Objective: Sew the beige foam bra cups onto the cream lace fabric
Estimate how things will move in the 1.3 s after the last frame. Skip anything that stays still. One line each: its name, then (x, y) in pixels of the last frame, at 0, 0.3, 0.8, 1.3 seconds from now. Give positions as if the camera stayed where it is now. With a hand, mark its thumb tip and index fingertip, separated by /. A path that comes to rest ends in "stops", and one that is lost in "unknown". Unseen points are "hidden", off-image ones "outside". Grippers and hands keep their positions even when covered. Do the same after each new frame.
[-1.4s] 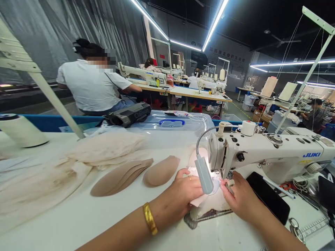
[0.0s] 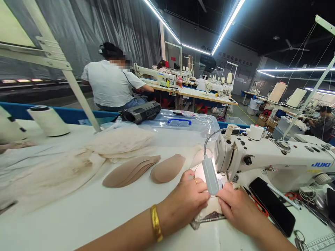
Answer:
beige foam cup with cream lace attached: (206, 187) (203, 178) (202, 170) (206, 183)
left hand: (204, 196)/(206, 202) (190, 176)/(201, 174) (184, 170)/(192, 173) (197, 203)/(202, 208)
right hand: (223, 199)/(220, 206) (223, 196)/(221, 201) (222, 196)/(219, 199) (223, 195)/(219, 198)

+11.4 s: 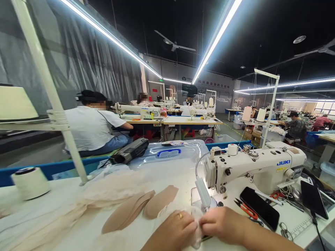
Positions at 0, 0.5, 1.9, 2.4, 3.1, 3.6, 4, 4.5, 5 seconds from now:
cream lace piece: (188, 218) (202, 226) (205, 222) (205, 222) (185, 230) outside outside outside outside
beige foam bra cup: (196, 223) (204, 226) (205, 219) (205, 219) (192, 225) outside outside outside outside
left hand: (182, 234)/(188, 241) (195, 228)/(199, 238) (205, 212)/(207, 218) (204, 209)/(204, 216) unknown
right hand: (203, 234)/(204, 238) (218, 223)/(214, 232) (222, 216)/(217, 222) (223, 217)/(218, 221) (200, 239)/(203, 220) (211, 249)/(200, 236) outside/(212, 228) outside/(215, 225) outside/(214, 229)

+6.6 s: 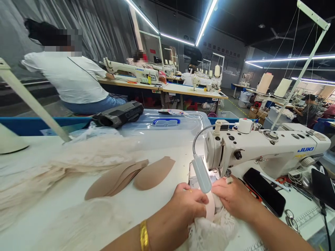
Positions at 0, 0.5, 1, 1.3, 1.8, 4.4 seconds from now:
cream lace piece: (211, 227) (207, 212) (206, 204) (206, 201) (202, 195) (206, 188)
beige foam bra cup: (209, 206) (207, 199) (205, 192) (205, 191) (202, 193) (206, 187)
left hand: (188, 227)/(200, 229) (192, 211)/(194, 220) (189, 203)/(196, 206) (191, 201)/(198, 204) (196, 207)/(194, 203) (192, 196)/(199, 196)
right hand: (221, 191)/(212, 200) (223, 192)/(212, 199) (227, 190)/(219, 193) (226, 183)/(217, 186) (210, 205)/(209, 202) (222, 183)/(220, 189)

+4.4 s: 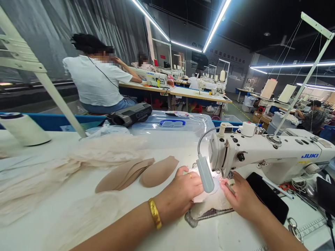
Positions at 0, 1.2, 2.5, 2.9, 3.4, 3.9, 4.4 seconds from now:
cream lace piece: (208, 190) (206, 193) (194, 174) stops
cream lace piece: (90, 220) (90, 220) outside outside (183, 242) (182, 224) outside
beige foam bra cup: (208, 188) (206, 191) (195, 172) stops
beige foam bra cup: (120, 176) (120, 176) (120, 176) (120, 176) (120, 176) (145, 193) (174, 213)
left hand: (194, 197)/(201, 197) (199, 188)/(201, 195) outside/(152, 245) (175, 249)/(175, 236) (156, 211)/(148, 213) unknown
right hand: (224, 185)/(222, 191) (221, 192)/(217, 199) (201, 226)/(190, 212) outside/(193, 234) (196, 210)/(201, 218) (200, 203)/(200, 209) (188, 211)/(189, 208)

